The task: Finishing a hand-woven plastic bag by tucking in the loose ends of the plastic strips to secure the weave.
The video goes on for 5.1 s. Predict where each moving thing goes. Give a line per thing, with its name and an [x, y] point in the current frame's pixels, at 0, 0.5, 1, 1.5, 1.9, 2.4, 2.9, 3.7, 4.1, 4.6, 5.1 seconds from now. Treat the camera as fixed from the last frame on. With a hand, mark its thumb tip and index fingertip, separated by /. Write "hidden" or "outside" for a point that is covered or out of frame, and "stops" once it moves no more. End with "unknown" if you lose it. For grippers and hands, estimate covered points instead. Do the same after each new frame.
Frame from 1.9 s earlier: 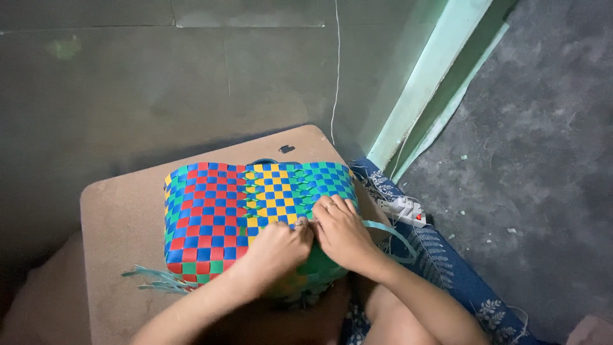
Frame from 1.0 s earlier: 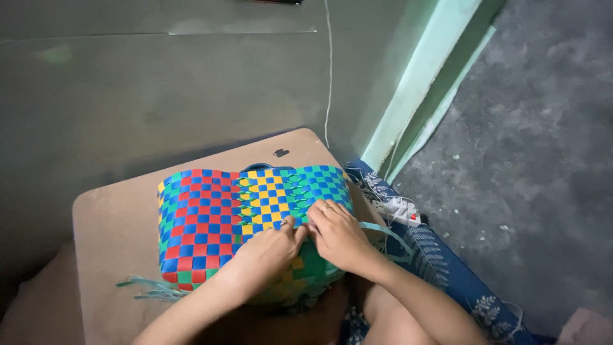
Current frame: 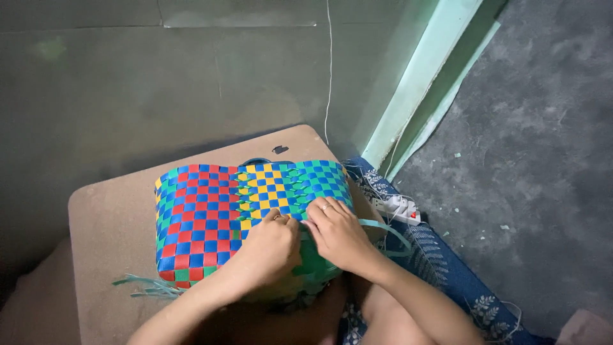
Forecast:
multicolored woven plastic bag: [251, 220] [252, 220] [258, 217] [263, 215] [261, 227] [255, 227] [256, 226] [255, 221] [255, 224] [253, 224] [259, 224]
light blue plastic strip: [368, 222] [366, 221] [367, 223] [367, 222] [364, 222] [364, 218] [358, 217] stops
left hand: [290, 245]/[290, 240] [295, 229]/[284, 238] [274, 256]/[271, 235] [256, 275]/[273, 224] [249, 280]/[255, 222] [252, 281]/[252, 226] [253, 280]/[252, 226] [250, 270]/[254, 236] [251, 277]/[259, 251] [254, 276]/[260, 252] [256, 277]/[260, 255]
right hand: [306, 221]/[310, 219] [302, 243]/[307, 235] [299, 240]/[294, 231] [290, 245]/[294, 240] [298, 235]/[292, 227] [302, 231]/[303, 230] [311, 229]/[306, 234] [301, 240]/[299, 237] [298, 239]/[302, 245] [301, 236]/[310, 241] [302, 238]/[315, 243]

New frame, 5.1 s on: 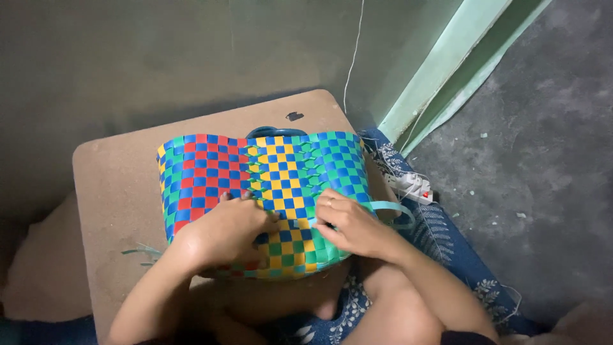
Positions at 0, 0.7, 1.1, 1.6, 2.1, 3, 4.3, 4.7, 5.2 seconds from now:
left hand: [263, 257]/[268, 234] [279, 233]/[284, 232] [276, 220]/[285, 219] [273, 226]/[284, 222] [264, 220]/[273, 224] [280, 236]/[292, 191] [288, 224]/[296, 186] [290, 219]/[302, 190] [288, 207]/[303, 183]
right hand: [314, 220]/[328, 226] [315, 223]/[318, 229] [314, 218]/[323, 226] [311, 221]/[321, 228] [313, 213]/[321, 209] [298, 218]/[292, 207] [308, 213]/[308, 219] [303, 218]/[300, 221] [295, 227]/[305, 187]

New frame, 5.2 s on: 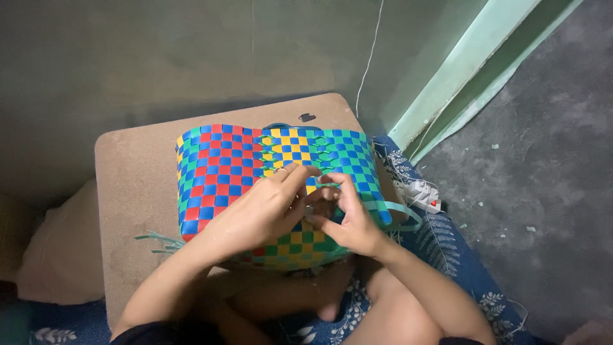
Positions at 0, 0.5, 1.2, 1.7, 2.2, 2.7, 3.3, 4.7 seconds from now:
left hand: [304, 197]/[319, 175] [288, 215]/[303, 171] [284, 244]/[290, 190] [286, 246]/[287, 189] [285, 247]/[286, 189] [283, 247]/[285, 192] [288, 249]/[290, 195] [275, 225]/[274, 223]
right hand: [308, 218]/[320, 180] [312, 205]/[309, 201] [315, 210]/[305, 211] [310, 211]/[303, 213] [311, 218]/[306, 221] [312, 216]/[307, 218] [311, 217]/[306, 226] [312, 222]/[312, 227]

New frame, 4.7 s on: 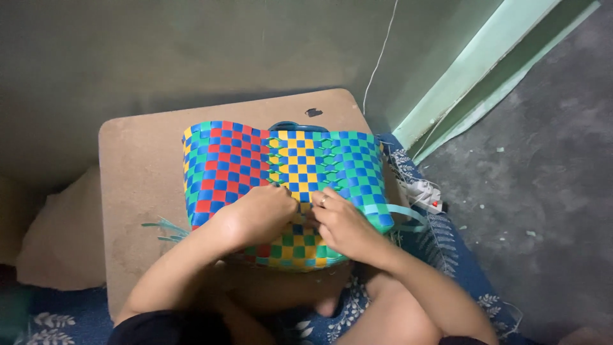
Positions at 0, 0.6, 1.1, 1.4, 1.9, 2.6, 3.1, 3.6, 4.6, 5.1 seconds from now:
left hand: [281, 220]/[280, 219] [273, 213]/[281, 213] [273, 216]/[279, 216] [273, 209]/[275, 210] [271, 213]/[273, 215] [274, 215]/[276, 218] [274, 219]/[279, 222] [291, 204]/[287, 209] [281, 218]/[267, 225] [278, 212]/[272, 214]
right hand: [319, 220]/[320, 225] [312, 206]/[309, 206] [312, 212]/[312, 218] [312, 213]/[309, 209] [301, 222]/[304, 226] [308, 220]/[313, 228] [317, 218]/[312, 229] [311, 225]/[313, 230] [309, 222]/[305, 208] [300, 246]/[304, 219]

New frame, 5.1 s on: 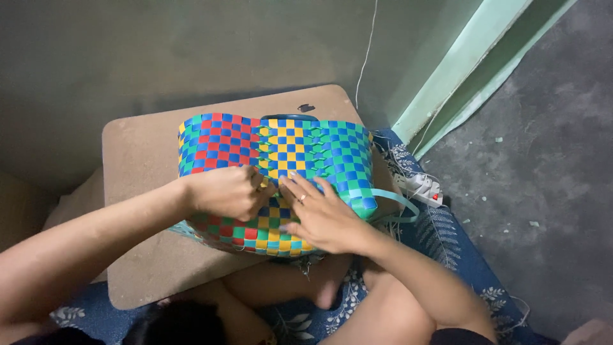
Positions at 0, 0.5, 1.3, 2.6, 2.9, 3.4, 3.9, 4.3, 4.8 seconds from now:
light blue plastic strip: [364, 193] [361, 194] [355, 195] [351, 182] [340, 184] [342, 182] [340, 183] [350, 182] [356, 180]
left hand: [261, 192]/[255, 195] [264, 196]/[272, 187] [240, 195]/[245, 192] [250, 232]/[249, 179] [255, 231]/[252, 180] [258, 230]/[253, 179] [257, 229]/[252, 179] [259, 231]/[254, 182] [260, 226]/[259, 179]
right hand: [284, 225]/[290, 202] [273, 235]/[280, 184] [275, 240]/[288, 178] [283, 190]/[277, 191] [272, 196]/[270, 197] [289, 195]/[279, 189] [293, 197]/[282, 196] [286, 198]/[280, 201] [287, 214]/[278, 183]

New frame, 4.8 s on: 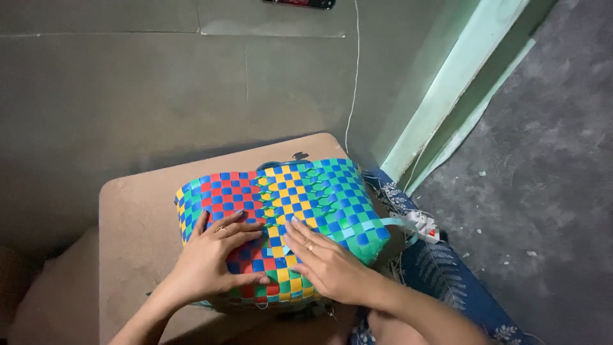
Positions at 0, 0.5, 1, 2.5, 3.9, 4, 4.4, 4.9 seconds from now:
multicolored woven plastic bag: [280, 228] [283, 232] [283, 233] [279, 236] [277, 235] [277, 236] [280, 245] [285, 259]
light blue plastic strip: [358, 228] [358, 231] [359, 230] [354, 233] [351, 233] [352, 235] [357, 239] [362, 249]
left hand: [266, 282]/[263, 232] [267, 278]/[263, 241] [266, 275]/[263, 236] [262, 265]/[265, 249] [268, 252]/[271, 253] [266, 256]/[272, 251] [259, 255]/[261, 259] [265, 267]/[262, 273]
right hand: [293, 267]/[283, 236] [287, 270]/[284, 247] [296, 257]/[288, 237] [302, 262]/[280, 250] [284, 322]/[285, 263] [283, 322]/[284, 263] [288, 319]/[280, 254] [283, 306]/[281, 262]

